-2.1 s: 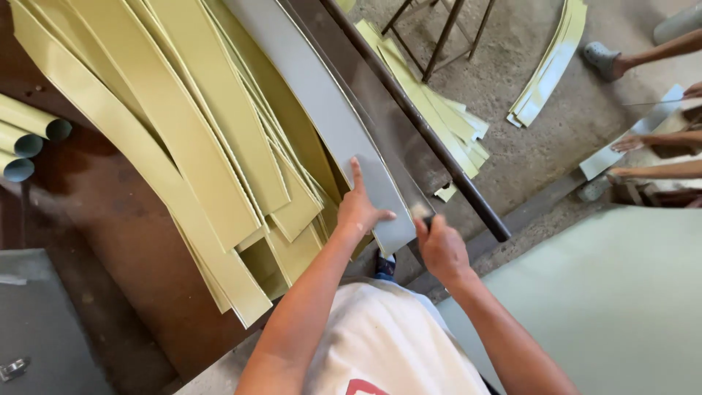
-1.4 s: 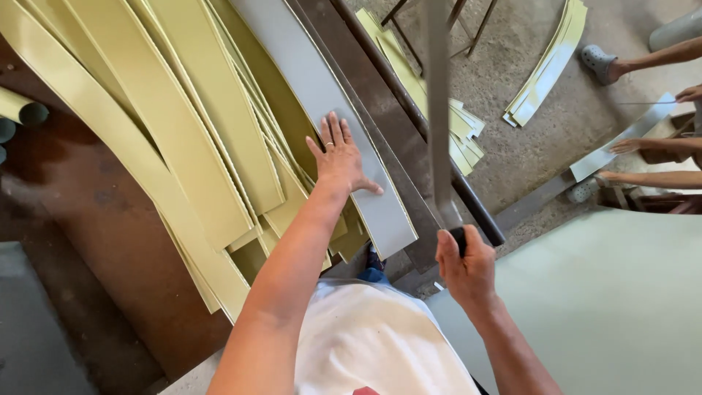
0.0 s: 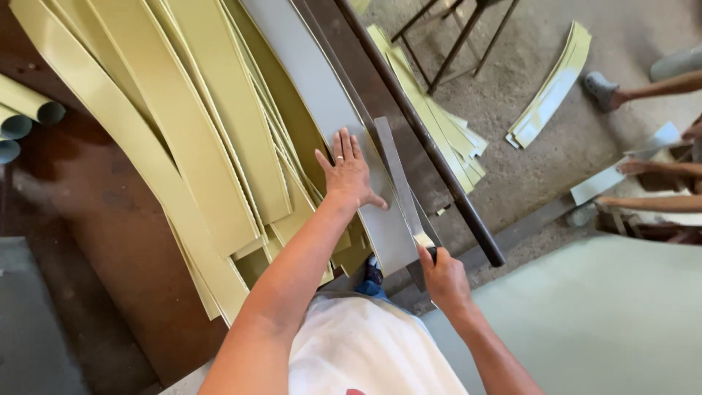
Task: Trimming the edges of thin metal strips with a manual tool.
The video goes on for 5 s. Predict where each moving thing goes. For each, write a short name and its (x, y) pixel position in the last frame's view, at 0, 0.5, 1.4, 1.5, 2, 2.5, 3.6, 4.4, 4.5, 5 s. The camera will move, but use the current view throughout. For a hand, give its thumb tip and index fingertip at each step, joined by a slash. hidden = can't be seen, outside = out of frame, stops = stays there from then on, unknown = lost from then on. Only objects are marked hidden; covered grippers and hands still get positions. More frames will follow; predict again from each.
flat metal bar tool with black handle: (401, 189) (461, 71) (397, 159) (416, 158) (477, 247) (455, 203) (466, 165) (405, 167) (406, 147) (415, 114)
curved grey and yellow metal strip: (330, 108) (333, 102) (333, 105) (342, 115) (403, 211) (406, 206) (405, 207) (402, 221) (401, 223) (399, 214)
left hand: (385, 211)/(348, 133) (376, 184)/(336, 107) (377, 186)/(339, 110) (387, 198)/(351, 123) (414, 223)/(372, 158) (404, 216)/(363, 138) (402, 216)/(363, 137) (389, 195)/(348, 120) stops
right hand: (422, 247)/(436, 260) (427, 167)/(437, 177) (417, 211)/(432, 224) (428, 223)/(442, 238) (467, 314)/(488, 333) (462, 282)/(475, 287) (451, 254)/(466, 268) (428, 215)/(439, 225) (425, 210)/(440, 223) (426, 198)/(438, 213)

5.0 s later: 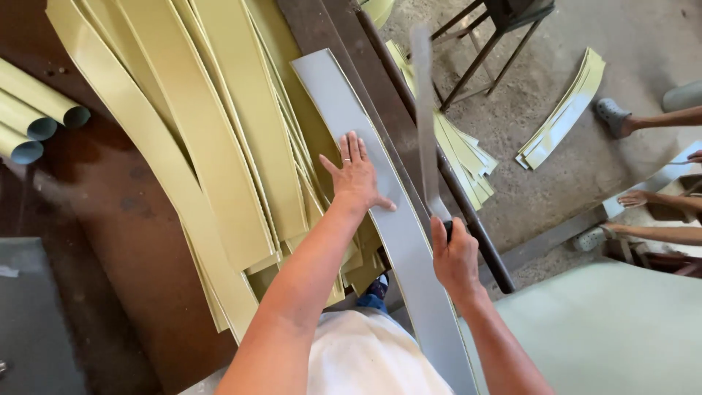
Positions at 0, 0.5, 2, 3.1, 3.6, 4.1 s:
flat metal bar tool with black handle: (427, 137) (430, 103) (372, 112) (467, 234) (517, 185) (505, 191)
curved grey and yellow metal strip: (405, 236) (412, 242) (409, 230) (424, 254) (440, 213) (475, 177)
left hand: (395, 216)/(357, 139) (385, 189)/(351, 115) (387, 189)/(348, 112) (388, 189)/(348, 112) (461, 204)/(403, 171) (483, 176)/(500, 180)
right hand: (433, 222)/(444, 237) (445, 192)/(455, 210) (396, 158)/(415, 169) (457, 307)/(472, 317) (492, 279)/(502, 290) (511, 275)/(523, 251)

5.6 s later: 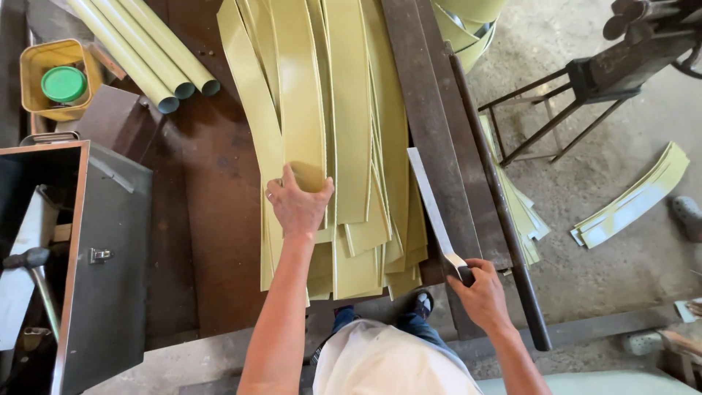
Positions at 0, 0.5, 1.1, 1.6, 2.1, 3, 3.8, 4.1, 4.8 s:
flat metal bar tool with black handle: (432, 214) (452, 216) (483, 249) (484, 249) (482, 252) (523, 222) (508, 239) (552, 242) (521, 254)
curved grey and yellow metal strip: (299, 82) (380, 98) (418, 105) (448, 102) (457, 102) (453, 97) (453, 95) (452, 98) (450, 103)
left hand: (329, 185)/(284, 167) (388, 196)/(382, 180) (414, 202)/(408, 213) (467, 195)/(432, 170) (469, 188)/(455, 158) (451, 172)/(446, 151) (450, 173)/(446, 153) (452, 177)/(448, 157) (447, 178)/(446, 156)
right hand: (451, 278)/(461, 271) (468, 283)/(477, 281) (503, 308)/(513, 306) (502, 305)/(512, 312) (505, 312)/(514, 319) (554, 254)/(548, 277) (521, 287)/(527, 311) (559, 288)/(560, 316) (518, 295)/(519, 321)

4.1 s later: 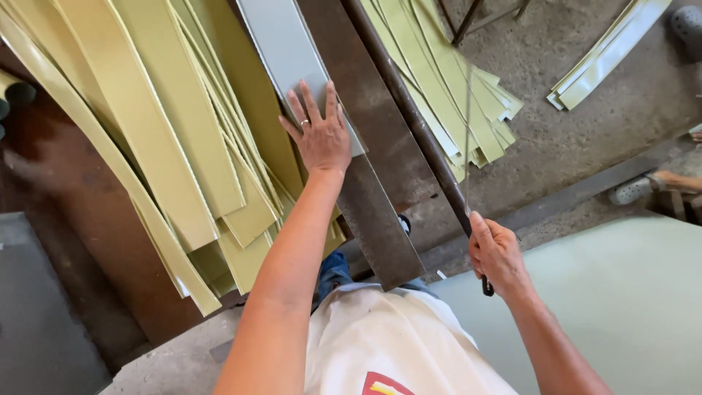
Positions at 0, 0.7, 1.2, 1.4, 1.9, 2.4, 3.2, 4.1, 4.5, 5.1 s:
flat metal bar tool with black handle: (466, 165) (441, 181) (378, 172) (418, 144) (386, 144) (433, 88) (416, 111) (434, 90) (427, 116) (385, 181)
curved grey and yellow metal strip: (273, 16) (273, 25) (271, 14) (275, 15) (276, 28) (276, 31) (284, 50) (281, 50) (287, 70) (300, 98)
left hand: (340, 112)/(331, 85) (336, 114)/(326, 85) (332, 111)/(313, 85) (330, 105)/(315, 83) (319, 91)/(305, 61) (318, 89)/(305, 61) (324, 97)/(313, 74) (319, 94)/(307, 68) (329, 117)/(315, 92) (323, 108)/(309, 81)
right hand: (472, 220)/(476, 248) (438, 230)/(442, 256) (411, 228)/(426, 243) (431, 216)/(446, 234) (410, 202)/(416, 225) (424, 161)/(417, 196) (439, 185)/(440, 205) (420, 161)/(421, 192) (436, 198)/(442, 219) (431, 215)/(432, 241)

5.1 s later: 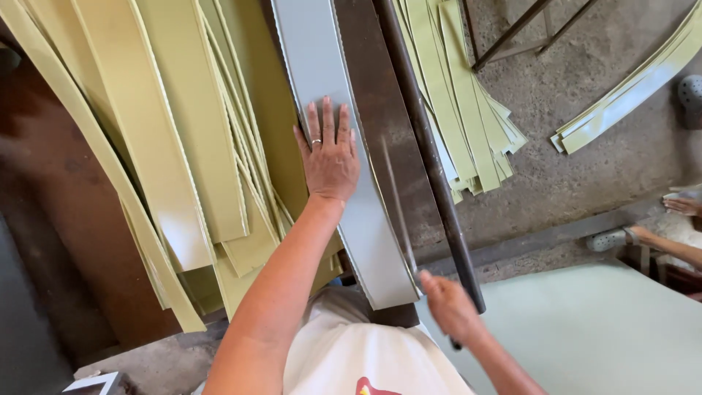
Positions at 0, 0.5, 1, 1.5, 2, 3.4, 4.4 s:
flat metal bar tool with black handle: (400, 219) (484, 173) (476, 153) (467, 157) (395, 203) (417, 316) (416, 274)
curved grey and yellow metal strip: (330, 121) (334, 122) (329, 121) (330, 119) (335, 131) (342, 206) (343, 202)
left hand: (353, 136)/(344, 105) (356, 139)/(347, 109) (354, 138)/(344, 109) (354, 140)/(345, 110) (358, 142)/(351, 112) (363, 202)/(359, 172) (362, 198)/(355, 168)
right hand: (442, 265)/(438, 290) (453, 240)/(447, 269) (469, 227)/(461, 257) (439, 215)/(436, 245) (419, 257)/(427, 277) (445, 355)/(442, 382) (440, 310)/(437, 339)

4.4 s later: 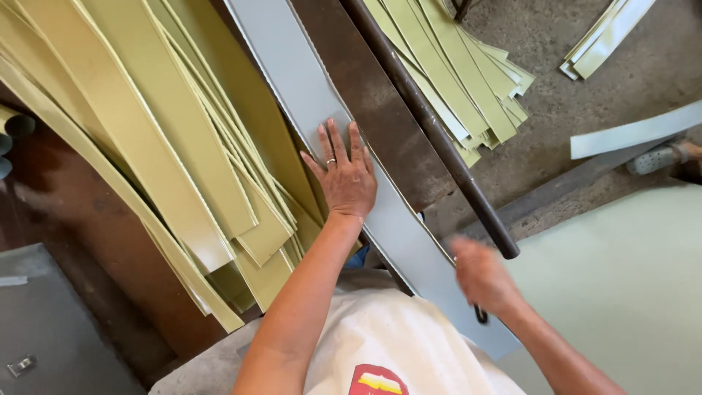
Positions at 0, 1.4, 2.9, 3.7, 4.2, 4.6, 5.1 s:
flat metal bar tool with black handle: (437, 214) (401, 164) (416, 141) (493, 196) (421, 147) (440, 142) (380, 139)
curved grey and yellow metal strip: (347, 162) (353, 177) (373, 190) (403, 220) (397, 204) (390, 202) (393, 211)
left hand: (364, 154)/(350, 125) (343, 122)/(328, 94) (324, 84)/(310, 55) (335, 90)/(322, 61) stops
right hand: (468, 242)/(474, 272) (429, 226)/(447, 248) (424, 211)/(440, 227) (495, 263)/(508, 280) (447, 218)/(456, 243) (456, 199)/(459, 227) (439, 182)/(438, 208)

